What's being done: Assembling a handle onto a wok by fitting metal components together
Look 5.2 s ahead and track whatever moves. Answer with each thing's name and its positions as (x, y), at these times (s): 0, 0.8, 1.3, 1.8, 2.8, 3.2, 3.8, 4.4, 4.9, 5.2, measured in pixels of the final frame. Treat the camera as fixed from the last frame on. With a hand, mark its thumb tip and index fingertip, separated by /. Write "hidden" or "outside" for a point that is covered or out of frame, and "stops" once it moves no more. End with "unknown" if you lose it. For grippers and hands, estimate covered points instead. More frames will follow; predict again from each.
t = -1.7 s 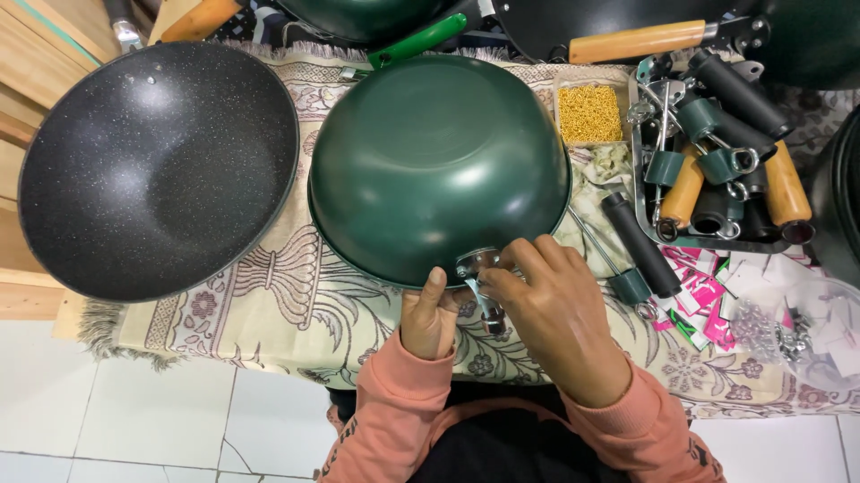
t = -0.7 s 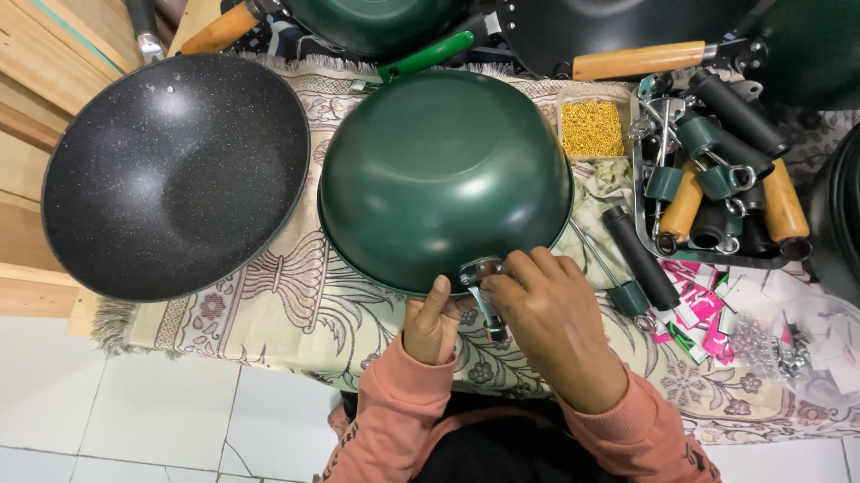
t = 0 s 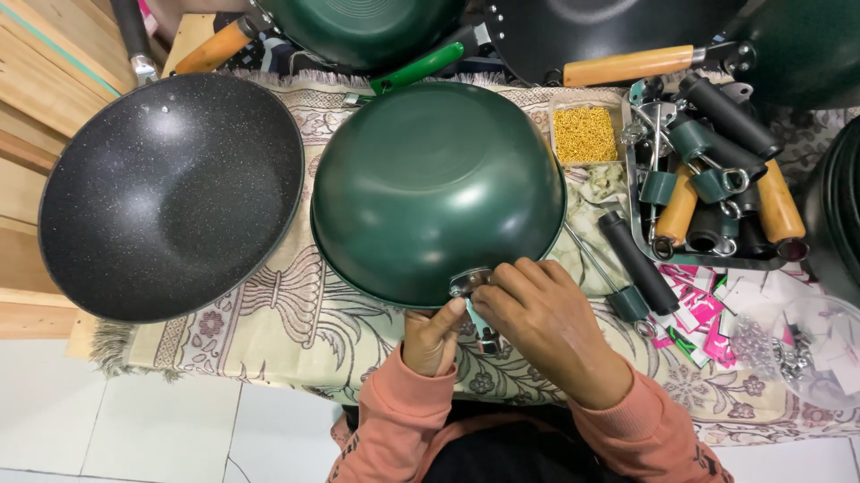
right hand: (477, 297)/(485, 296) (481, 296)/(491, 296) (488, 293)/(490, 293) (476, 279)/(476, 278) (473, 281)/(474, 281) stops

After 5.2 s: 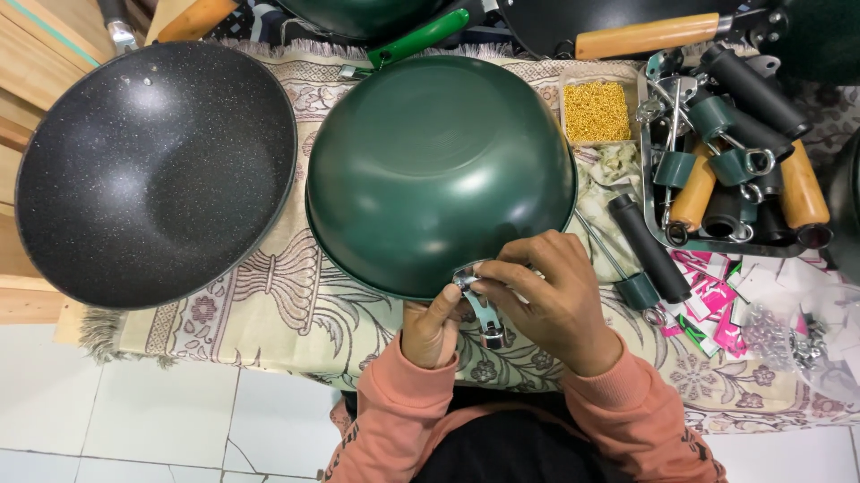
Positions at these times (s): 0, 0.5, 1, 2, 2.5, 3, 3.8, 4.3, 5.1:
green wok with dark speckled interior: (441, 177) (440, 178) (441, 177) (441, 177) (441, 178) (441, 178) (442, 181) (448, 200) (413, 225)
metal handle bracket: (481, 302) (481, 302) (481, 302) (482, 301) (481, 296) (481, 299) (483, 306) (503, 327) hidden
left hand: (454, 281)/(445, 243) (456, 284)/(440, 241) (453, 284)/(439, 245) (458, 286)/(437, 243) (431, 282)/(427, 243) (434, 285)/(429, 248) (443, 283)/(433, 245) (469, 298)/(459, 255) (493, 334)/(497, 300)
right hand: (475, 275)/(477, 269) (485, 282)/(491, 269) (485, 280)/(482, 270) (490, 272)/(478, 269) (471, 290)/(464, 288) (463, 283)/(465, 285) (483, 275)/(483, 270) (577, 259)/(593, 211) (589, 318)/(559, 235)

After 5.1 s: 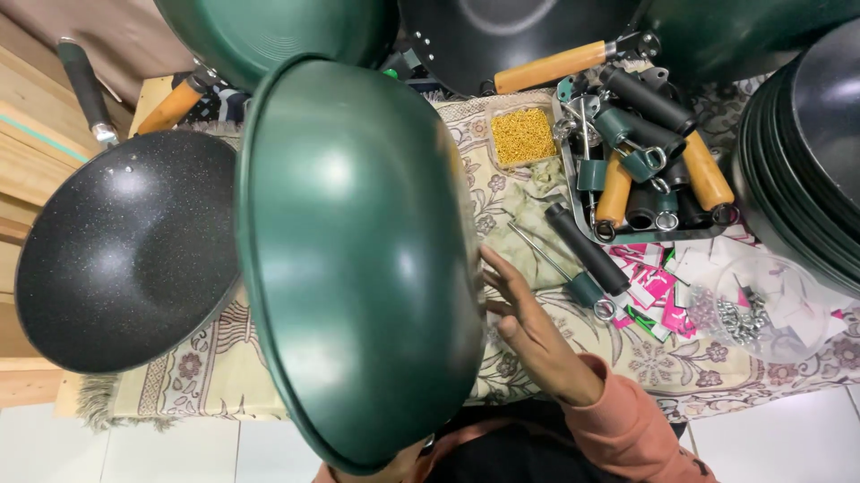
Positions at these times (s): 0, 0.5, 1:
green wok with dark speckled interior: (360, 262) (426, 292) (401, 300)
left hand: (457, 352)/(457, 320) (368, 420)/(400, 396) (346, 437)/(354, 389)
right hand: (505, 320)/(485, 251) (525, 317)/(515, 288) (567, 305)/(570, 262)

